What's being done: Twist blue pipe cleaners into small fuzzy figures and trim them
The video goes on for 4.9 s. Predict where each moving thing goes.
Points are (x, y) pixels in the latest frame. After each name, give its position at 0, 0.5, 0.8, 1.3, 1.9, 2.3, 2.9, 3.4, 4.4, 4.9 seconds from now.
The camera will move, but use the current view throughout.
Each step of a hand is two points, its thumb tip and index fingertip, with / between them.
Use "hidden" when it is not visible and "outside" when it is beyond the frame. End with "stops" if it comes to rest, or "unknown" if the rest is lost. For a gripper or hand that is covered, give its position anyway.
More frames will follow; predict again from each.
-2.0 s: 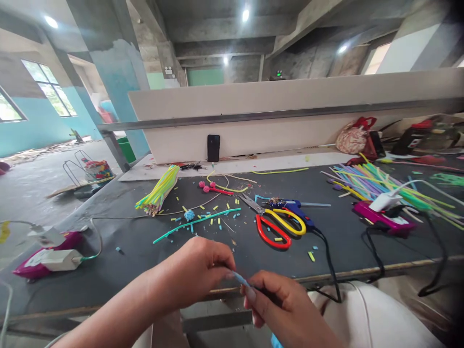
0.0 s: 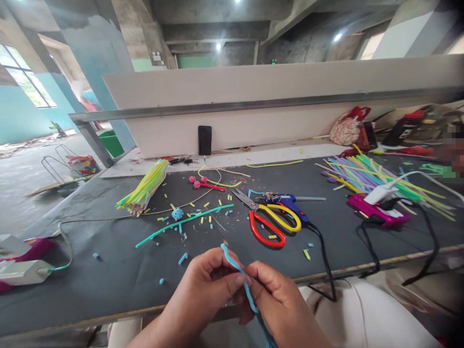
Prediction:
blue twisted pipe cleaner figure: (251, 300) (244, 300) (246, 301) (241, 291) (237, 300) (238, 297) (242, 300) (237, 300) (222, 305) (217, 302)
left hand: (248, 276)/(239, 276) (240, 272)/(231, 273) (239, 269)/(233, 272) (239, 271)/(230, 274) (235, 282)/(229, 282) (237, 277)/(231, 282) (235, 274)/(232, 279) (227, 268)/(226, 274) (219, 276)/(214, 283) (216, 271)/(212, 281)
right hand: (239, 272)/(244, 299) (237, 275)/(232, 296) (238, 276)/(233, 296) (231, 282)/(234, 304) (234, 290)/(229, 310) (235, 288)/(227, 305) (237, 283)/(232, 301) (232, 278)/(227, 294) (212, 292)/(220, 307) (223, 287)/(236, 307)

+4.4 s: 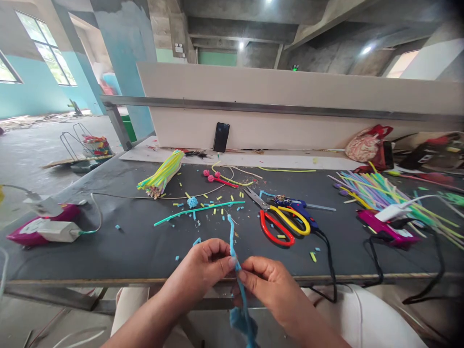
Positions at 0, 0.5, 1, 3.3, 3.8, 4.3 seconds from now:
blue twisted pipe cleaner figure: (241, 284) (235, 282) (235, 281) (227, 246) (231, 248) (225, 245)
red and yellow handled scissors: (277, 215) (277, 215) (277, 215) hidden hidden (292, 248)
left hand: (240, 259)/(233, 266) (237, 255)/(231, 264) (235, 256)/(230, 263) (217, 246)/(214, 246) (219, 249)/(220, 251) (217, 237)/(214, 237)
right hand: (233, 271)/(236, 286) (240, 270)/(252, 289) (236, 271)/(247, 291) unknown

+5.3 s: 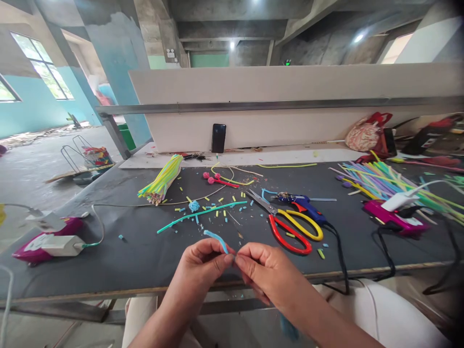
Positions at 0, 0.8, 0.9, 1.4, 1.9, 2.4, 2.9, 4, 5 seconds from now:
blue twisted pipe cleaner figure: (232, 255) (235, 272) (236, 268) (233, 285) (223, 309) (227, 288) (236, 286) (228, 303) (225, 291)
left hand: (235, 257)/(230, 256) (220, 262)/(231, 267) (222, 268)/(229, 275) (213, 273)/(222, 288) (217, 296)/(218, 317) (221, 269)/(218, 289) (226, 276)/(225, 296) (224, 303)/(224, 316) (214, 289)/(215, 283)
right hand: (234, 256)/(239, 270) (241, 274)/(242, 285) (242, 272)/(243, 284) (240, 292)/(244, 311) (231, 311)/(239, 328) (227, 296)/(235, 306) (237, 285)/(244, 305) (227, 306)/(237, 320) (228, 295)/(222, 295)

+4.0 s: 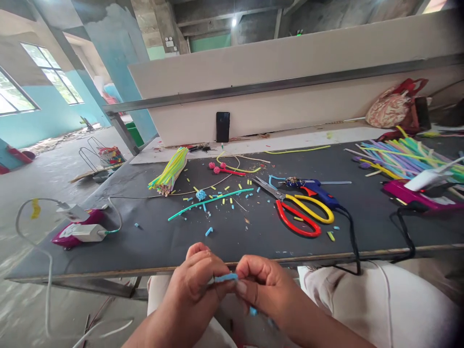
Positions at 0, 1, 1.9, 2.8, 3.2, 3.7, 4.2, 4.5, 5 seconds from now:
blue twisted pipe cleaner figure: (233, 278) (232, 269) (240, 262) (245, 299) (241, 263) (192, 267) (226, 240) (222, 240) (215, 264)
left hand: (230, 279)/(230, 290) (221, 267)/(222, 263) (226, 266)/(230, 264) (236, 261)/(237, 262) (238, 262)/(235, 269) (244, 268)/(254, 275) (260, 269)/(257, 266) (249, 266)/(250, 272) (245, 280)/(248, 289)
right hand: (233, 281)/(243, 293) (234, 273)/(229, 273) (245, 261)/(240, 266) (243, 260)/(244, 273) (246, 266)/(244, 277) (270, 270)/(260, 280) (262, 262)/(259, 266) (255, 265)/(254, 277) (255, 279)/(262, 297)

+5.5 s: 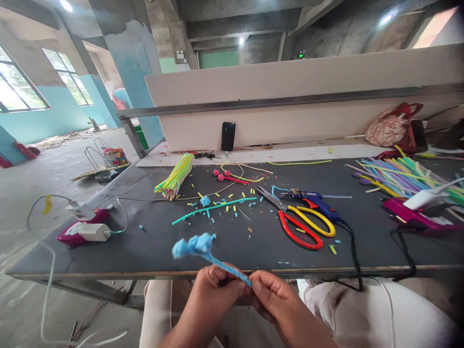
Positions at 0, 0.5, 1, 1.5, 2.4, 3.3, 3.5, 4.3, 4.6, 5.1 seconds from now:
blue twisted pipe cleaner figure: (215, 261) (218, 259) (218, 259) (216, 259) (224, 255) (234, 252) (225, 255) (228, 259) (239, 258) (220, 257)
left hand: (244, 287)/(246, 287) (244, 286)/(245, 294) (240, 290)/(237, 299) (244, 294)/(244, 287) (236, 286)/(238, 306) (230, 287)/(235, 304) (231, 289)/(236, 305) (233, 294)/(237, 301) (238, 297)/(240, 301) (233, 296)/(230, 307)
right hand: (250, 280)/(249, 297) (252, 283)/(255, 305) (247, 293)/(254, 310) (252, 296)/(249, 308) (249, 290)/(253, 315) (249, 297)/(256, 321) (242, 294)/(245, 321) (242, 296)/(248, 326) (242, 300)/(245, 328) (244, 282)/(236, 292)

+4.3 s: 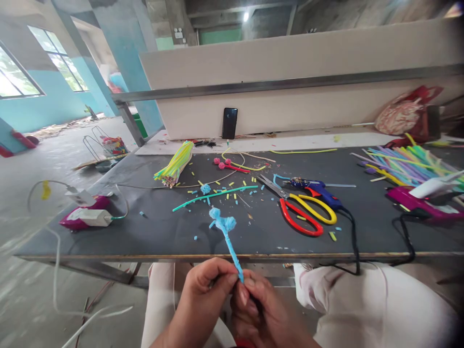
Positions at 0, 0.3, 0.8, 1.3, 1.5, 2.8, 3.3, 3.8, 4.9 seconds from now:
blue twisted pipe cleaner figure: (229, 244) (240, 242) (221, 241) (253, 259) (261, 252) (245, 308) (245, 286) (235, 278) (238, 293)
left hand: (234, 276)/(238, 282) (238, 279)/(240, 282) (234, 278)/(230, 287) (245, 283)/(239, 297) (243, 273)/(239, 288) (256, 298)/(245, 304) (242, 282)/(242, 291) (237, 279)/(237, 289) (219, 289)/(240, 285)
right hand: (243, 277)/(248, 304) (242, 281)/(244, 306) (245, 265)/(237, 273) (248, 277)/(249, 278) (246, 269)/(246, 276) (252, 307)/(259, 316) (249, 276)/(251, 293) (246, 284)/(237, 293) (238, 285)/(247, 295)

